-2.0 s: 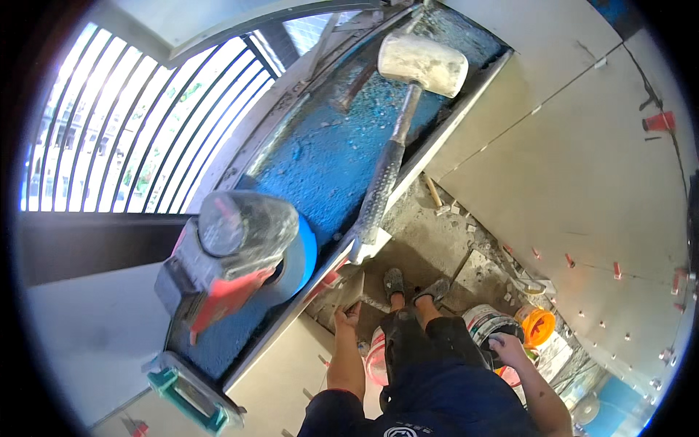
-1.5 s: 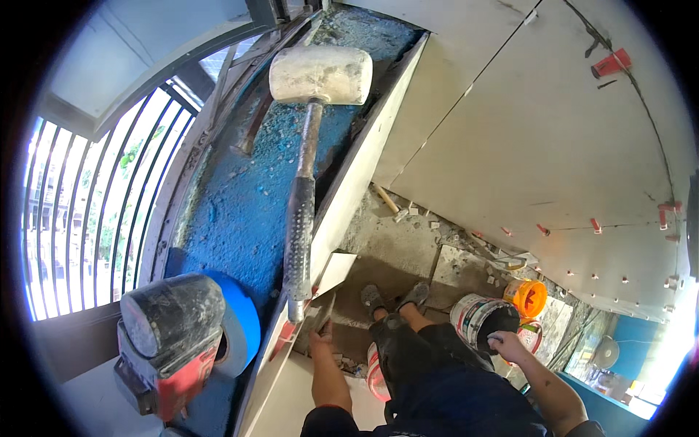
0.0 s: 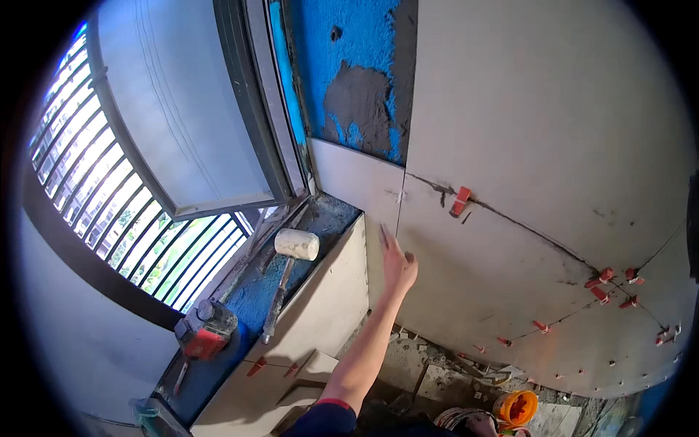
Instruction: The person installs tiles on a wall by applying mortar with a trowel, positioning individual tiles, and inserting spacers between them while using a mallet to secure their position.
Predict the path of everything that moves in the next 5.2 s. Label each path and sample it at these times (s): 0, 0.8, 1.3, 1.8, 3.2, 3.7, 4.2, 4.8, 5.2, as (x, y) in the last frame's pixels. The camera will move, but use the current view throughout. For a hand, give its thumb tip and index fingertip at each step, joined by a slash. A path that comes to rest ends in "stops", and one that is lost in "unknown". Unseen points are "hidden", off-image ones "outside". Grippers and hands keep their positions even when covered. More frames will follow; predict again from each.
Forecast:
left hand: (408, 253)/(383, 226) (331, 164)/(321, 143) (321, 151)/(317, 142) (315, 150)/(316, 142) (321, 152)/(318, 144) (323, 150)/(319, 140) (321, 149)/(318, 139) (321, 152)/(315, 142) (329, 152)/(313, 144)
right hand: (465, 418)/(465, 416) (458, 377)/(461, 376) (401, 179)/(399, 172) (406, 181)/(404, 173) (402, 178)/(401, 168) (402, 175)/(401, 165) (404, 176)/(402, 167) (401, 201)/(399, 181) (450, 353)/(457, 353)

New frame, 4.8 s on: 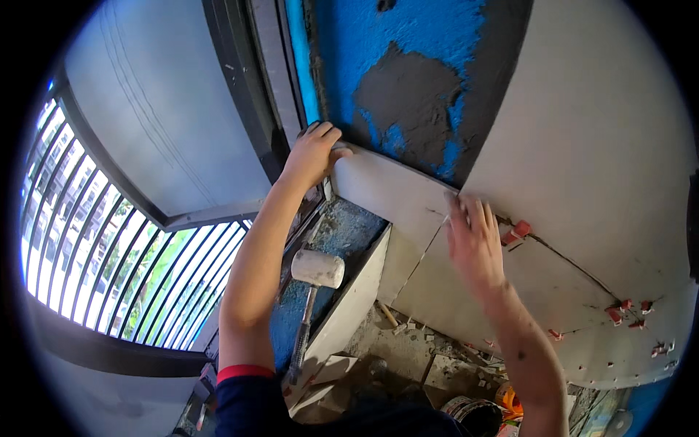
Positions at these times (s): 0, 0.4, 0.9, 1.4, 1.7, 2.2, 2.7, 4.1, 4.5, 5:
long rectangular beige tile: (315, 394) (315, 394) (315, 394) (315, 394) (315, 394) (315, 394) hidden (314, 393) (317, 392) (372, 395)
left hand: (346, 151)/(338, 137) (357, 152)/(334, 140) (359, 152)/(339, 140) (355, 153)/(340, 139) (353, 151)/(335, 140) (350, 153)/(332, 142) (350, 152)/(332, 142) (318, 406)/(306, 399) (327, 407)/(322, 404) (351, 406)/(348, 402)
right hand: (452, 225)/(452, 201) (471, 360)/(476, 358) (457, 407)/(457, 412) (468, 393)/(466, 394) (470, 407)/(467, 408) (472, 399)/(469, 400) (467, 396)/(465, 398) (489, 368)/(488, 362) (504, 401)/(505, 400) (423, 400)/(426, 392)

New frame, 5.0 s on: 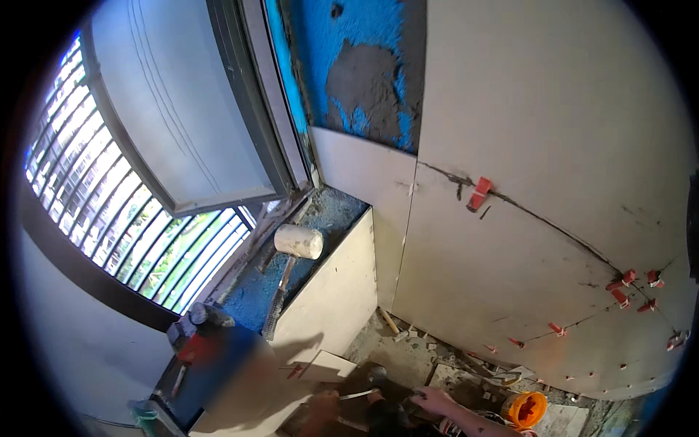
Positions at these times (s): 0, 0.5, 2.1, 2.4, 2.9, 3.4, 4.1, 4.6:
long rectangular beige tile: (358, 394) (439, 403) (431, 258) (427, 253) (426, 247) (425, 242) (449, 301) (436, 381)
left hand: (335, 405)/(333, 400) (441, 373)/(451, 364) (369, 275)/(368, 259) (369, 272)/(367, 258) (366, 275)/(366, 260) (367, 276)/(365, 258) (396, 333)/(398, 319) (432, 388)/(438, 384)
right hand: (410, 400)/(415, 394) (445, 392)/(448, 380) (520, 326)/(517, 319) (518, 318)/(516, 311) (521, 316)/(517, 312) (521, 317)/(516, 313) (555, 349)/(553, 344) (473, 391)/(470, 381)

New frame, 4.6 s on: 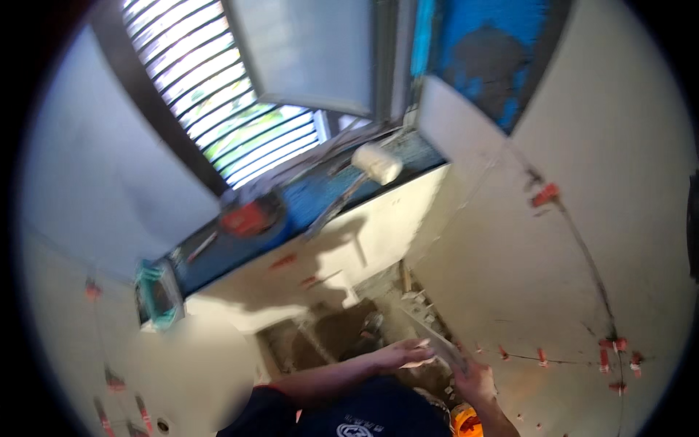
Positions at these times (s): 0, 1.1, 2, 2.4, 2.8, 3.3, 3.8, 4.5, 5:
long rectangular beige tile: (436, 341) (308, 307) (322, 294) (323, 299) (357, 285) stops
steel hammer with wooden handle: (407, 282) (407, 282) (407, 282) (407, 282) (407, 282) (407, 282) (405, 280) (395, 294) (397, 302)
left hand: (427, 347)/(431, 348) (288, 328)/(293, 327) (289, 315)/(288, 313) (278, 309)/(279, 308) (321, 320)/(321, 319) (400, 290)/(402, 287) (396, 286)/(397, 283) (398, 269)/(399, 267) (405, 269)/(407, 265)
right hand: (456, 369)/(459, 359) (390, 404)/(391, 405) (381, 395)/(382, 396) (401, 385)/(400, 386) (403, 362)/(405, 360) (401, 302)/(401, 294) (399, 296)/(399, 292) (380, 311)/(382, 307) (393, 318)/(395, 312)

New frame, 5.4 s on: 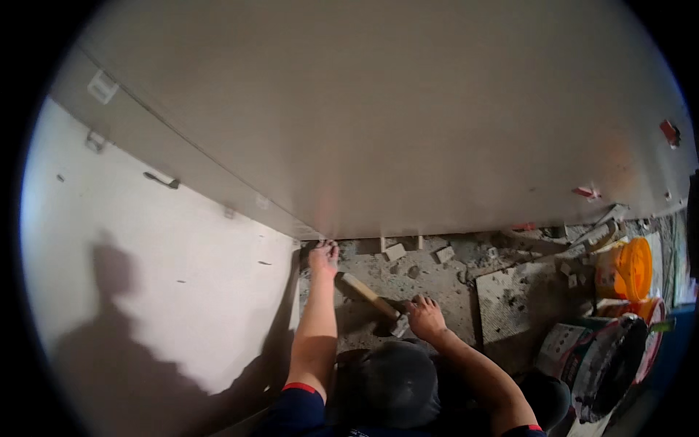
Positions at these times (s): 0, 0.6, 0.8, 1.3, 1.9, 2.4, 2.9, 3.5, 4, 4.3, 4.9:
small square tile scrap: (395, 252) (395, 249) (407, 258) (405, 267) stops
small grey tile scrap: (444, 255) (444, 255) (444, 255) (430, 259) (311, 252) (314, 246) (320, 246) (312, 247) stops
left hand: (323, 246)/(319, 239) (400, 265)/(391, 247) (405, 270)/(395, 249) (444, 271)/(441, 268) (314, 255)/(308, 253) (314, 249)/(309, 246) (330, 258)/(328, 251) (314, 251)/(309, 248) (313, 248)/(308, 243) stops
right hand: (410, 315)/(405, 305) (452, 305)/(449, 293) (476, 367)/(476, 349) (510, 375)/(503, 362) (503, 390)/(505, 369) (507, 389)/(509, 366) (507, 388)/(509, 369) (509, 383)/(510, 364) (504, 383)/(507, 362) (506, 388)/(509, 365) (503, 389)/(508, 367)

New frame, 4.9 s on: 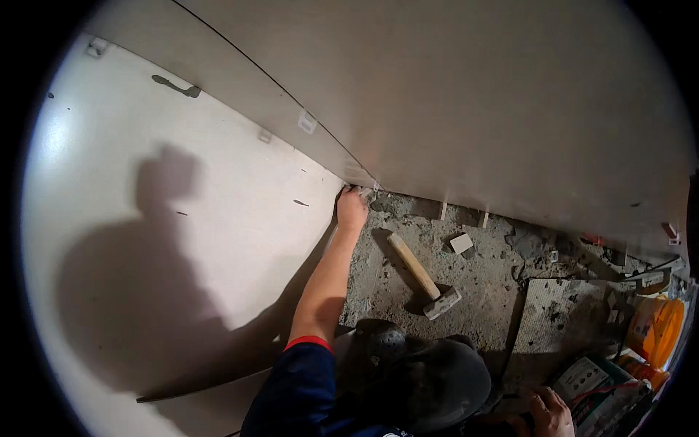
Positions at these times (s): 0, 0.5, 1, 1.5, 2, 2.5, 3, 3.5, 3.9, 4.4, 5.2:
left hand: (361, 199)/(359, 190) (361, 199)/(358, 186) (360, 198)/(356, 186) (361, 200)/(354, 187) (363, 205)/(358, 199) (415, 246)/(409, 249) unknown
right hand: (518, 420)/(533, 397) (513, 417)/(519, 398) (520, 414)/(527, 392) (521, 412)/(527, 390) (515, 402)/(517, 375) (460, 277)/(447, 258) (621, 395)/(623, 331) unknown

